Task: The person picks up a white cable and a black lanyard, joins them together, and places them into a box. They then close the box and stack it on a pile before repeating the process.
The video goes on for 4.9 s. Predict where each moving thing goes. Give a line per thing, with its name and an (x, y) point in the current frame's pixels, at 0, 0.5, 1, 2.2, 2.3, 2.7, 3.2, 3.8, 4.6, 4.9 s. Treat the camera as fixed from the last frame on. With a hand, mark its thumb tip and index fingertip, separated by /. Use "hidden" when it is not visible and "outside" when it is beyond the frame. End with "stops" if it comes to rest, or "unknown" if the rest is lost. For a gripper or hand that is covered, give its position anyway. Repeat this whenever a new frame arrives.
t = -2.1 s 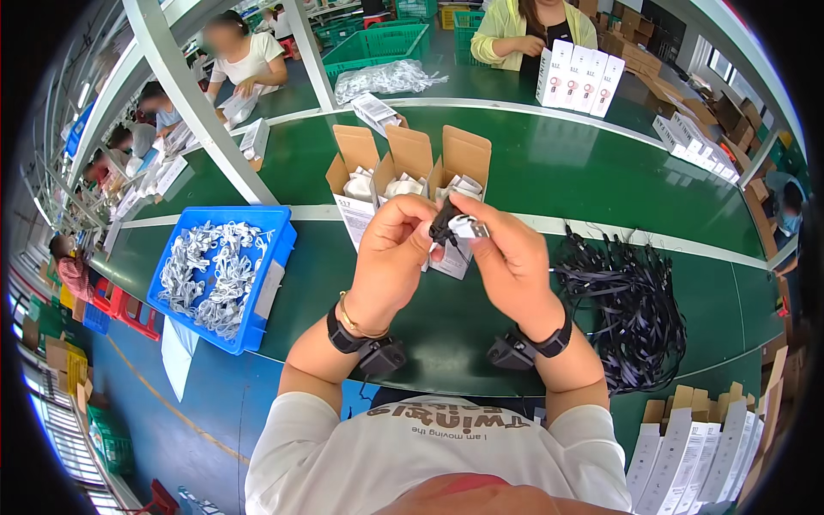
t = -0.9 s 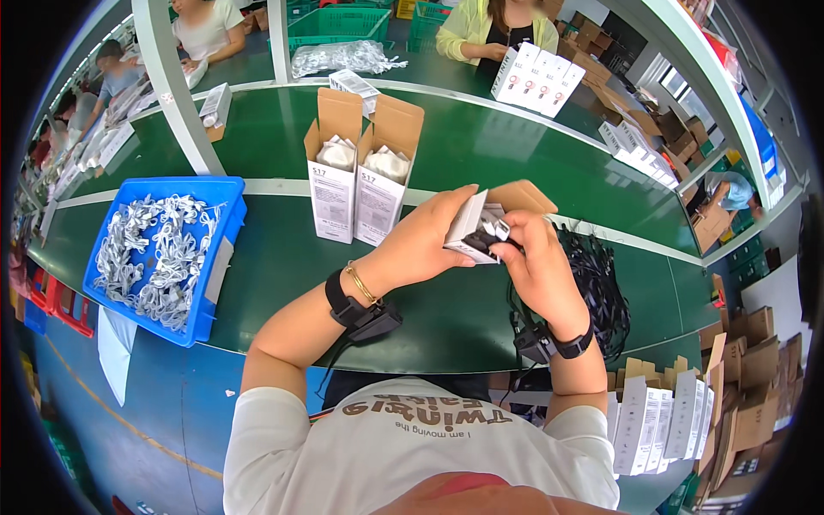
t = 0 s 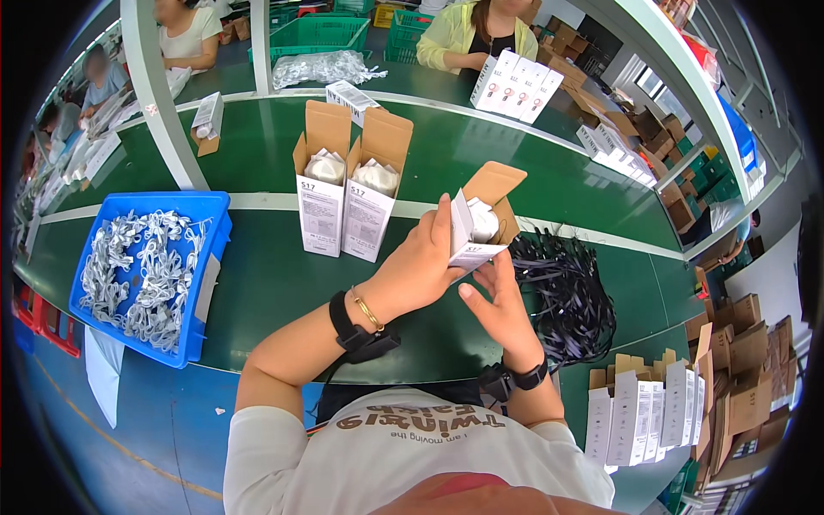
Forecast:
white mini fan box: (479, 225) (501, 262) (551, 289) (670, 403) stops
black lanyard: hidden hidden hidden (510, 298) (497, 273) (490, 226) (470, 190) (433, 236) (663, 278) (656, 254)
left hand: (461, 270)/(444, 196) (456, 340)/(488, 267) (421, 379)/(483, 333) (435, 340)/(469, 292) (462, 312)/(481, 266) (461, 278)/(465, 274) (369, 199)/(371, 192) (401, 206)/(405, 199) (172, 231)/(172, 218) (164, 295)/(166, 277)
right hand: (460, 288)/(487, 237) (458, 297)/(469, 268) (527, 325)/(576, 285) (512, 296)/(519, 289) (495, 274)/(501, 269) (522, 188)/(530, 166) (640, 193)/(644, 185) (444, 276)/(422, 263) (706, 303)/(699, 293) (644, 219)/(651, 214)

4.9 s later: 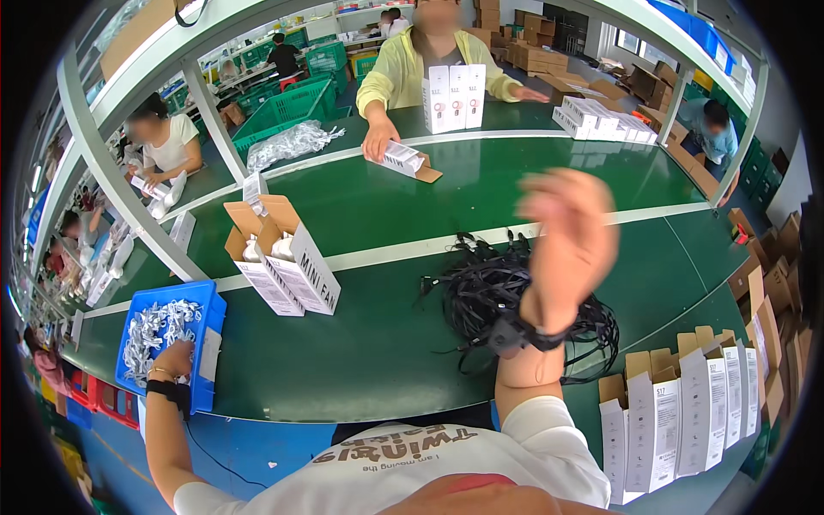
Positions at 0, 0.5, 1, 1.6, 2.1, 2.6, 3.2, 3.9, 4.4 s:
white mini fan box: (301, 261) (301, 261) (301, 261) (301, 261) (301, 261) (301, 261) (301, 261) (301, 261) (318, 260)
black lanyard: (586, 232) (542, 187) (418, 199) (339, 286) (344, 265) (370, 298) (356, 327) (331, 283) (352, 285)
coiled white cable: hidden hidden hidden (344, 299) (346, 280) (374, 310) (361, 330) (330, 282) (351, 280)
left hand: (190, 365)/(191, 351) (191, 370)/(195, 359) (150, 314)/(150, 312) (327, 295)/(313, 264) (339, 284)/(336, 256) (362, 302)/(360, 293) (353, 330)/(343, 315) (320, 330)/(310, 315) (311, 315)/(276, 285)
right hand: (540, 194)/(541, 184) (490, 187)/(500, 164) (424, 223)/(410, 193) (342, 305)/(322, 277) (353, 286)/(345, 273) (365, 306)/(362, 290) (353, 294)/(342, 276) (325, 299)/(313, 259) (314, 265)/(305, 251)

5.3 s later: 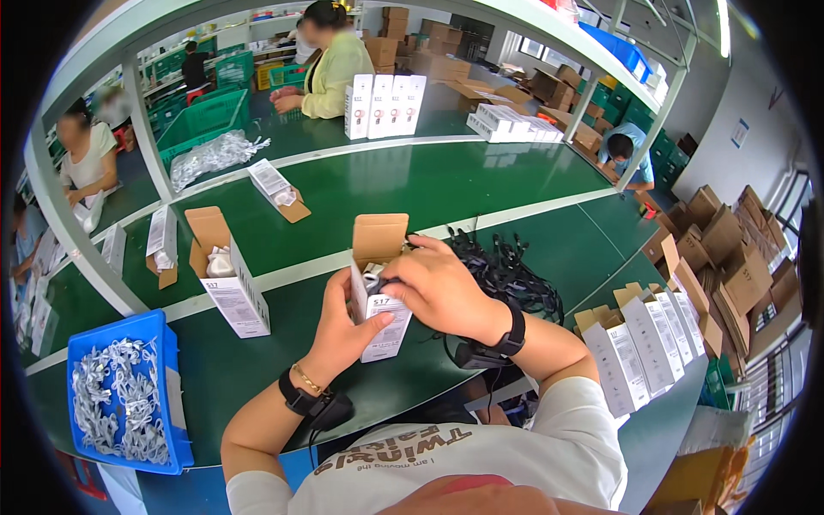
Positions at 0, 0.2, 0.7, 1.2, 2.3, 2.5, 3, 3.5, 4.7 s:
white mini fan box: (381, 296) (385, 301) (396, 299) (384, 280) (626, 344) (626, 341) (628, 353) stops
white mini fan box: hidden hidden hidden hidden (685, 314) (685, 314) (685, 314) (671, 301) hidden
black lanyard: (377, 283) (382, 307) hidden hidden hidden hidden hidden hidden hidden
left hand: (390, 318)/(358, 270) (395, 330)/(358, 280) (406, 334)/(373, 277) (382, 313)/(337, 254) (375, 381)/(394, 321) (374, 380)/(394, 323) (399, 398)/(423, 355) (545, 408)/(588, 381) (493, 406)/(516, 385)
right hand: (392, 293)/(391, 277) (402, 309)/(397, 301) (418, 305)/(402, 296) (403, 318)/(416, 260) (633, 348)/(649, 318) (637, 352)/(650, 325) (700, 322)/(707, 309) (681, 322)/(686, 318) (582, 334)/(556, 289)

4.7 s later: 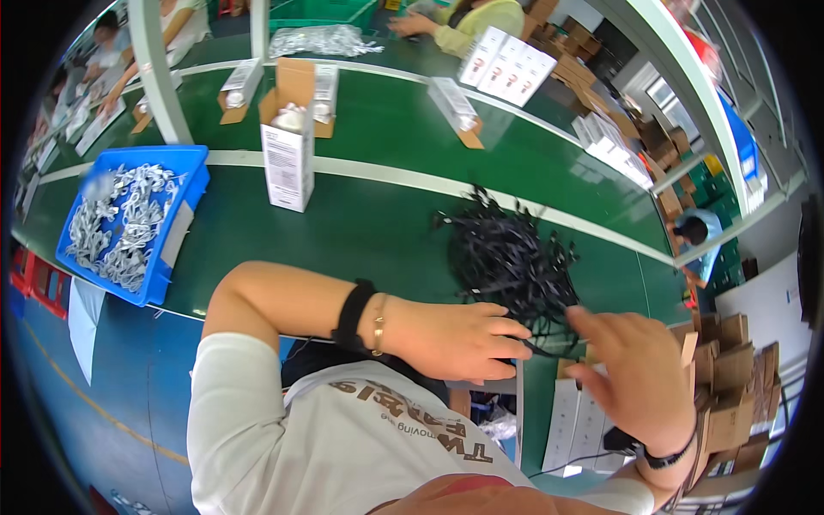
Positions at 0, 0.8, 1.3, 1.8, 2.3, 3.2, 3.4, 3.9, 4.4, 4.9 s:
white mini fan box: (455, 109) (465, 108) (457, 116) (447, 125) (434, 137) (408, 171) (411, 174) (390, 185) (393, 216) (350, 175)
white mini fan box: (323, 97) (323, 97) (323, 97) (341, 91) hidden hidden hidden (363, 175) (342, 194) (313, 155)
left hand: (477, 379)/(508, 372) (277, 223)/(281, 203) (278, 220)/(282, 203) (267, 190)/(268, 185) (268, 221)/(272, 212) (241, 253)/(244, 247) (240, 254)/(240, 249) (239, 254)/(240, 249) (238, 275)/(235, 265) (288, 167)/(265, 114)
right hand: (596, 357)/(598, 301) (473, 130)/(482, 129) (381, 129)/(381, 117) (426, 96)/(434, 93) (483, 103)/(489, 105) (465, 138)/(464, 132) (472, 144)/(470, 137) (444, 148)/(438, 135) (418, 149)/(402, 142) (371, 123)/(354, 115)

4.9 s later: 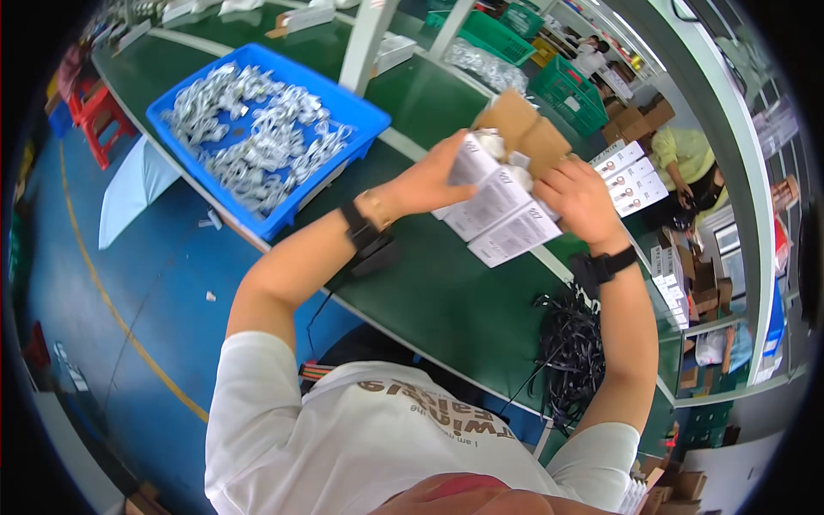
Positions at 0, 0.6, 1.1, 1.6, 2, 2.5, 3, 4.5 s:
white mini fan box: (476, 157) (448, 144) stops
white mini fan box: (521, 229) (534, 188) stops
white mini fan box: (500, 196) (492, 167) stops
white mini fan box: (444, 107) (444, 107) (519, 138) (560, 225) (581, 219) stops
black lanyard: hidden hidden hidden hidden hidden hidden (602, 330) (486, 297)
left hand: (472, 191)/(472, 133) (419, 195)/(419, 144) (406, 191)/(409, 149) (405, 178)/(407, 143) (396, 156)/(394, 125) (550, 312)/(573, 269) (569, 281)/(574, 282) (566, 216)/(557, 220)
right hand: (556, 199)/(547, 184) (549, 147)/(557, 137) (529, 164)/(529, 166) (579, 195)/(572, 188) (623, 237)/(624, 226) (582, 283)/(583, 280) (654, 394)/(661, 356) (489, 312)/(493, 294)

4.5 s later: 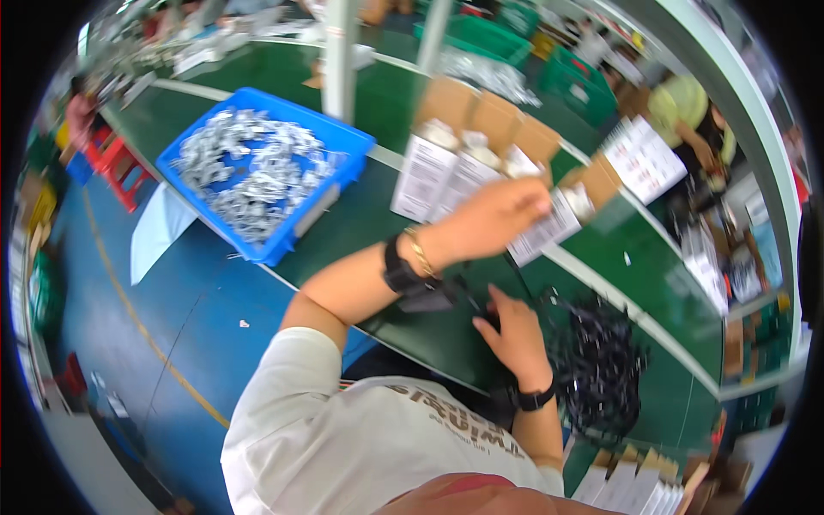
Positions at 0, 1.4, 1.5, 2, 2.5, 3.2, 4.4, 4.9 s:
black lanyard: (479, 303) hidden hidden hidden hidden (600, 269) (557, 261) (631, 266)
left hand: (544, 206)/(538, 212) (566, 261)/(558, 255) (564, 258)/(556, 254) (538, 248)/(532, 246) (534, 270)/(528, 265) (547, 257)/(539, 274) (499, 251)/(509, 237) (279, 182)/(284, 178)
right hand: (491, 318)/(494, 300) (477, 302)/(483, 286) (456, 318)/(458, 303) (587, 318)/(574, 307) (596, 319)/(601, 304) (655, 275)/(654, 253) (581, 269)/(579, 268) (648, 283)/(620, 263)

